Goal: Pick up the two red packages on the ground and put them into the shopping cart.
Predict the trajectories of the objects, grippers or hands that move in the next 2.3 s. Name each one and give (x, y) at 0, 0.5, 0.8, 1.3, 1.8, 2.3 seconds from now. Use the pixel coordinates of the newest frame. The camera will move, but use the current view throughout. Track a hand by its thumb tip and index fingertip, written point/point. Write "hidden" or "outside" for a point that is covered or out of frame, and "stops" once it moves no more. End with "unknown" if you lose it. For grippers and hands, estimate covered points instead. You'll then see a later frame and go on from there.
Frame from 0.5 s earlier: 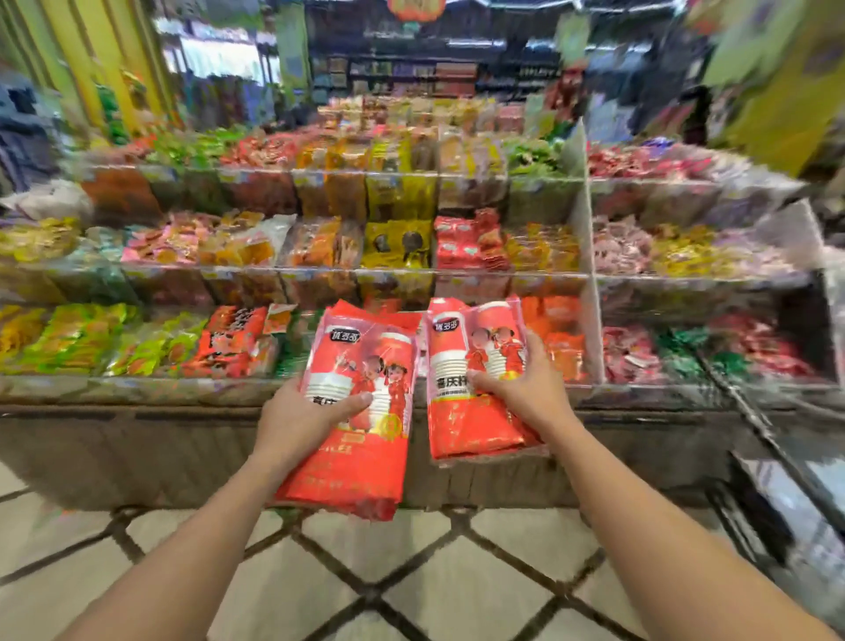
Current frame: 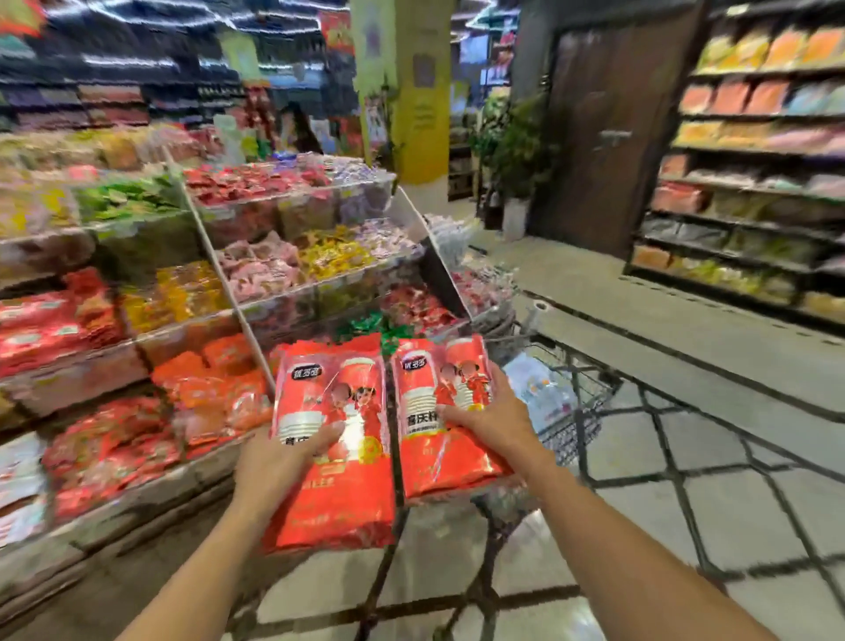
red package of paper cups: (330, 443) (517, 340) (534, 310) (521, 343) (495, 396) (490, 400)
red package of paper cups: (448, 416) (609, 335) (601, 306) (563, 329) (533, 373) (522, 381)
left hand: (347, 430)/(311, 437) (529, 320)/(495, 334) (543, 295)/(517, 308) (527, 326)/(503, 347) (497, 384)/(479, 402) (489, 390)/(472, 406)
right hand: (437, 413)/(473, 364) (601, 323)/(634, 298) (596, 298)/(618, 282) (559, 326)/(565, 310) (529, 372)/(527, 355) (520, 380)/(523, 363)

